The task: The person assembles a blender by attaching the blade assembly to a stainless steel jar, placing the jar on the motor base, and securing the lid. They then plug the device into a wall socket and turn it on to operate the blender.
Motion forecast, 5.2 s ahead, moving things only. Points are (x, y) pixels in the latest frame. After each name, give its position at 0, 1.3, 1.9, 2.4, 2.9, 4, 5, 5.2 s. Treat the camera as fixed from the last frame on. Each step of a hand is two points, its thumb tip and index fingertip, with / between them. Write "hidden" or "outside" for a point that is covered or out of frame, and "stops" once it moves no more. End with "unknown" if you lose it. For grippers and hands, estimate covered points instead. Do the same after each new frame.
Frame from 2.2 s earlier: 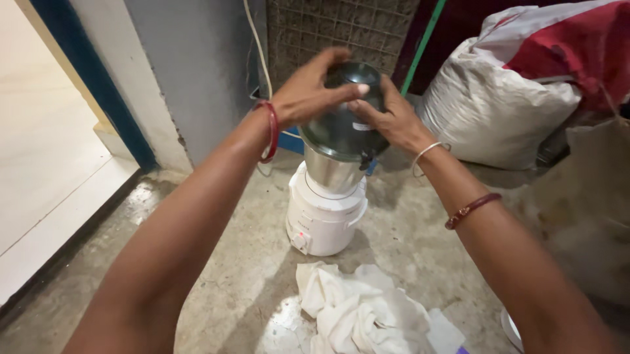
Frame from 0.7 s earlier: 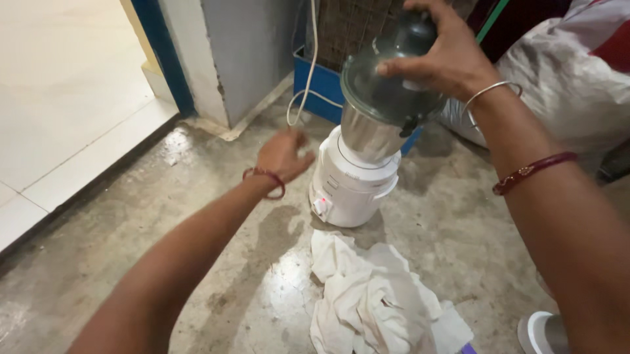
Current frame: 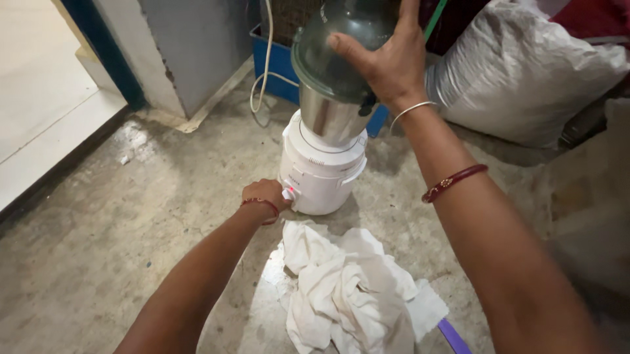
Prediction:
left hand: (290, 203)/(276, 197) (289, 200)/(281, 209) (284, 197)/(280, 197) stops

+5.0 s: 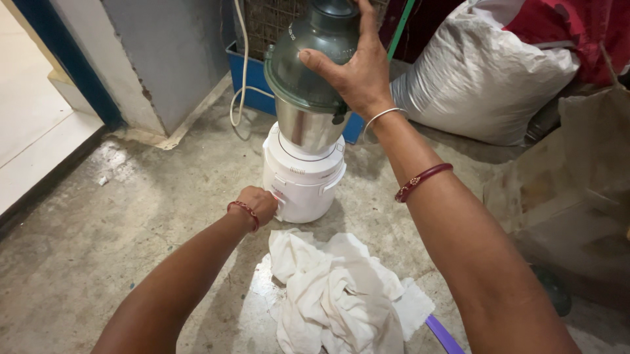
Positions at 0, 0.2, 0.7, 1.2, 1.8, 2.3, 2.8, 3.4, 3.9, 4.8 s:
right hand: (303, 59)/outside (302, 60)/outside (305, 59)/outside (304, 60)/outside (303, 62)/(346, 3) stops

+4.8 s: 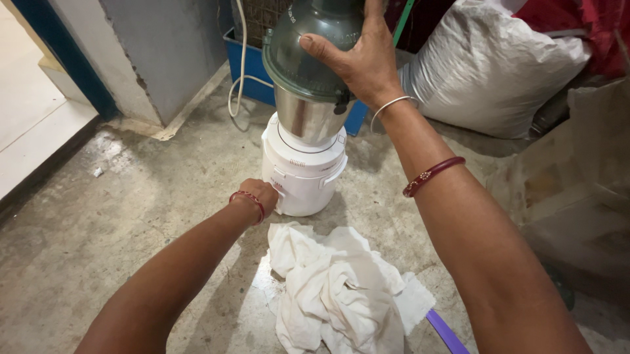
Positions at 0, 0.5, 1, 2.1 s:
left hand: (264, 205)/(264, 204) (269, 207)/(268, 212) (260, 172)/(243, 178) (295, 51)/outside
right hand: (302, 49)/outside (303, 44)/outside (334, 19)/outside outside/(395, 9)

